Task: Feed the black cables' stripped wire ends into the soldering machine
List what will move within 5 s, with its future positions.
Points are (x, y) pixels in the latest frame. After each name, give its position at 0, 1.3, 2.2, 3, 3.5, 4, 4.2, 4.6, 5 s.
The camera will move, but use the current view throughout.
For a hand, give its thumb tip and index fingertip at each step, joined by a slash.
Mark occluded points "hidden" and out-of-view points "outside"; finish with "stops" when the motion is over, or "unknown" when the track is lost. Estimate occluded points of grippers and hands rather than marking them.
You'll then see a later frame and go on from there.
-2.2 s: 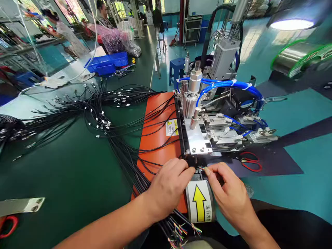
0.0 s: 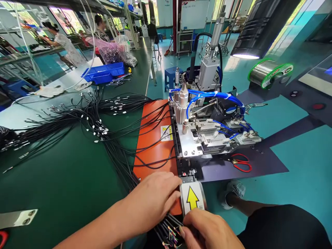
black cable with stripped wires: hidden (145, 183) (146, 183) (146, 178) stops
left hand: (178, 191)/(181, 192) (190, 186)/(189, 189) (190, 185)/(187, 190) (185, 183)/(190, 182) (182, 176)/(188, 176) stops

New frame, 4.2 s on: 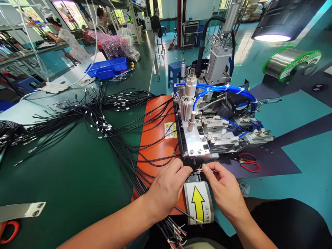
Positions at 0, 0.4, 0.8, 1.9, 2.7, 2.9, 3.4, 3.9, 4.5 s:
black cable with stripped wires: (148, 176) (148, 176) (147, 177) (146, 177) (147, 174) (151, 167) stops
black cable with stripped wires: (185, 214) (185, 214) (185, 214) (185, 214) (185, 214) (185, 213) (155, 175) (153, 177) (153, 178)
left hand: (185, 175)/(192, 176) (185, 177)/(191, 176) (186, 177)/(191, 176) (185, 177)/(191, 176) (182, 181)/(188, 177) (179, 184)/(187, 174) (198, 188)/(201, 186) (195, 182)/(197, 183) (194, 181)/(194, 184)
right hand: (204, 166)/(202, 173) (203, 166)/(201, 173) (206, 169)/(206, 173) (205, 169)/(203, 170) (200, 206)/(196, 196) (200, 216)/(196, 220) (211, 190)/(208, 184) (215, 191)/(212, 178) (210, 186)/(206, 184)

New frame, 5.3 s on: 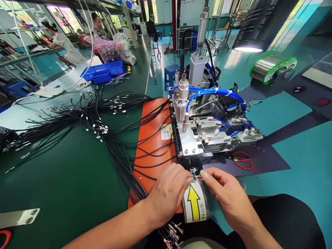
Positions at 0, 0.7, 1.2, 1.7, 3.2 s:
left hand: (190, 180)/(191, 183) (190, 179)/(188, 185) (183, 177)/(191, 175) (182, 175)/(189, 173) (183, 176)/(188, 175)
right hand: (202, 172)/(201, 181) (201, 171)/(200, 178) (199, 166)/(198, 172) (198, 165)/(196, 169) (200, 171)/(199, 175)

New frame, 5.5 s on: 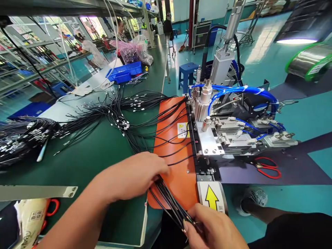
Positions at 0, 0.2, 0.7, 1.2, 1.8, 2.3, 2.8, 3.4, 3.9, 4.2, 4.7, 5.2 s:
bundle of black cables: (156, 178) (155, 175) (156, 172) (156, 169) (151, 162) stops
black cable with stripped wires: hidden hidden hidden (176, 179) (188, 175) (167, 172) (167, 169) (166, 169) (166, 169) (166, 169) (166, 168) (166, 163)
left hand: (159, 179)/(164, 186) (150, 171)/(157, 178) (152, 169)/(158, 175) (161, 170)/(167, 175) (184, 174)/(185, 180) (214, 194)/(214, 194) (209, 183)/(209, 182) (207, 181)/(207, 181) (207, 181)/(207, 182) (207, 181)/(208, 182) (207, 181)/(208, 181) (196, 173)/(207, 171)
right hand: (191, 226)/(191, 228) (193, 222)/(192, 224) (197, 218)/(194, 218) (199, 216)/(197, 190) (211, 208)/(206, 196) (221, 202)/(220, 199) (226, 190)/(223, 176) (222, 184)/(219, 185) (224, 174)/(218, 177) (221, 174)/(217, 181) (220, 173)/(218, 181) (219, 167)/(215, 172)

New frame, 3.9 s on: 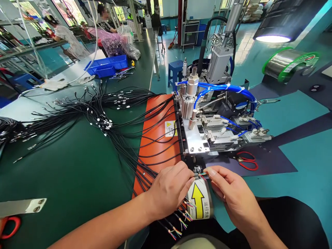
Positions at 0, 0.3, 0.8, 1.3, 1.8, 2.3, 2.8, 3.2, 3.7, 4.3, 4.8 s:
black cable with stripped wires: (152, 170) (152, 170) (152, 170) (152, 164) stops
left hand: (192, 180)/(193, 181) (193, 180)/(193, 181) (192, 180)/(194, 179) (183, 172)/(193, 170) (182, 172)/(192, 170) (182, 172)/(191, 170) (184, 173)/(193, 170) (184, 173)/(193, 170) (184, 173)/(193, 170) (185, 174)/(193, 171) (186, 175)/(191, 171)
right hand: (208, 172)/(204, 174) (206, 171)/(203, 178) (205, 171)/(203, 178) (204, 164)/(202, 170) (204, 164)/(202, 170) (203, 163)/(201, 169) (202, 163)/(200, 170) (204, 169)/(204, 175) (205, 167)/(205, 174) (205, 165)/(201, 165) (203, 164)/(202, 170)

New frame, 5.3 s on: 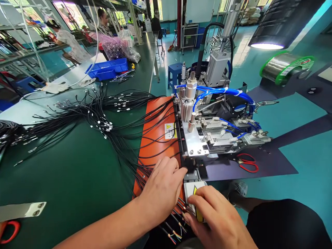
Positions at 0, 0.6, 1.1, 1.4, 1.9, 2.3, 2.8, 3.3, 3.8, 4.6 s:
black cable with stripped wires: (181, 201) (180, 185) (150, 174) stops
left hand: (181, 176)/(187, 174) (180, 187)/(184, 192) (194, 182)/(195, 181) (194, 181)/(192, 183) (193, 180)/(189, 186) (194, 180)/(188, 186) (194, 181)/(186, 188) (195, 182)/(187, 188) (195, 184)/(187, 189) (192, 182)/(192, 184)
right hand: (193, 210)/(190, 206) (201, 200)/(198, 203) (211, 194)/(212, 183) (210, 193)/(209, 175) (208, 192)/(205, 173) (209, 193)/(206, 175) (209, 188)/(205, 178) (207, 179)/(206, 177) (202, 176)/(199, 178) (206, 181)/(203, 182)

